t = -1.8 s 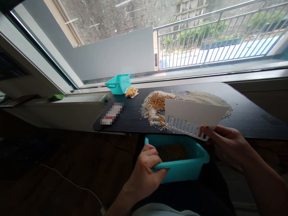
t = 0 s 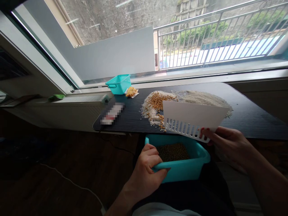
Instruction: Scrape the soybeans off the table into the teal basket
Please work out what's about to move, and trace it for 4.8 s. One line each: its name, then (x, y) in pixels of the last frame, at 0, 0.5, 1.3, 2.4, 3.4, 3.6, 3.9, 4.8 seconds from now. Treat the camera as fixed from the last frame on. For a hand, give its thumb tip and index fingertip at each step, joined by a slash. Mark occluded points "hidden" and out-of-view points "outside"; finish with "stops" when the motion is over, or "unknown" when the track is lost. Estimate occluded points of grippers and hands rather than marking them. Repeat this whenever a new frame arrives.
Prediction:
white slotted plastic scraper: (193, 119) (186, 123) (192, 117) (193, 118) (190, 117) (189, 116) (190, 119) (173, 117)
teal basket with soybeans: (177, 158) (177, 158) (177, 158) (177, 157) (177, 158) (176, 158) (176, 157) (170, 155)
left hand: (164, 163)/(158, 174) (163, 163)/(157, 173) (165, 163)/(157, 173) (164, 162)/(158, 173) (164, 163)/(158, 174) (163, 163)/(157, 174) (164, 163)/(158, 174) (159, 159)/(152, 170)
right hand: (202, 130)/(199, 135) (197, 135)/(196, 139) (198, 128)/(199, 135) (199, 129)/(199, 135) (197, 127)/(198, 134) (197, 127)/(198, 134) (200, 131)/(197, 135) (183, 127)/(183, 134)

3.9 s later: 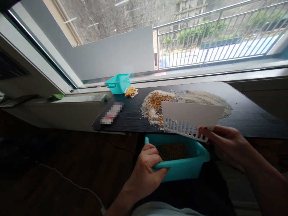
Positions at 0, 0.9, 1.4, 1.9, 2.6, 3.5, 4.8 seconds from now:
white slotted plastic scraper: (190, 119) (174, 116) (177, 121) (195, 118) (187, 113) (193, 117) (182, 117)
teal basket with soybeans: (176, 157) (170, 155) (164, 154) (173, 156) stops
left hand: (164, 163)/(159, 173) (159, 158)/(153, 170) (155, 156)/(149, 168) (159, 161)/(154, 171) (162, 161)/(155, 172) stops
right hand: (200, 130)/(197, 135) (183, 126)/(183, 133) (188, 134)/(185, 137) (196, 132)/(195, 133) (191, 124)/(193, 131) (201, 128)/(199, 134) (191, 127)/(192, 134)

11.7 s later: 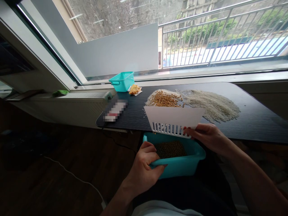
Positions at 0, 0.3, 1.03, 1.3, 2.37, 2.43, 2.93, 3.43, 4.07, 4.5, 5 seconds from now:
white slotted plastic scraper: (173, 121) (201, 117) (204, 118) (199, 117) (197, 111) (198, 111) (221, 104) (228, 96) (184, 104) (178, 110) (183, 110)
right hand: (184, 130)/(183, 134) (205, 131)/(201, 134) (204, 131)/(202, 135) (201, 130)/(200, 133) (199, 121)/(199, 130) (200, 122)/(200, 130) (222, 115)/(220, 121) (228, 107)/(223, 113) (191, 114)/(191, 121) (184, 117)/(191, 129) unknown

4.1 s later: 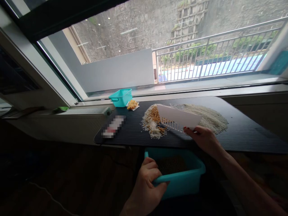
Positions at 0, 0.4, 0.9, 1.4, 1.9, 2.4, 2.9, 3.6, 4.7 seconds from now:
white slotted plastic scraper: (177, 118) (172, 124) (176, 124) (180, 124) (185, 126) (181, 124) (183, 122) (191, 124) (185, 125)
right hand: (184, 127)/(185, 134) (178, 131)/(186, 142) unknown

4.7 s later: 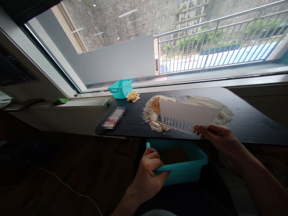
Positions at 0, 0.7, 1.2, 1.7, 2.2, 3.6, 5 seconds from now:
white slotted plastic scraper: (188, 117) (189, 119) (190, 122) (187, 123) (186, 126) (185, 114) (184, 120)
right hand: (195, 126)/(196, 133) (197, 129)/(199, 136) (199, 131)/(200, 137) (197, 132)/(198, 139) (197, 135)/(195, 140) (192, 121)/(193, 128) (195, 128)/(197, 136)

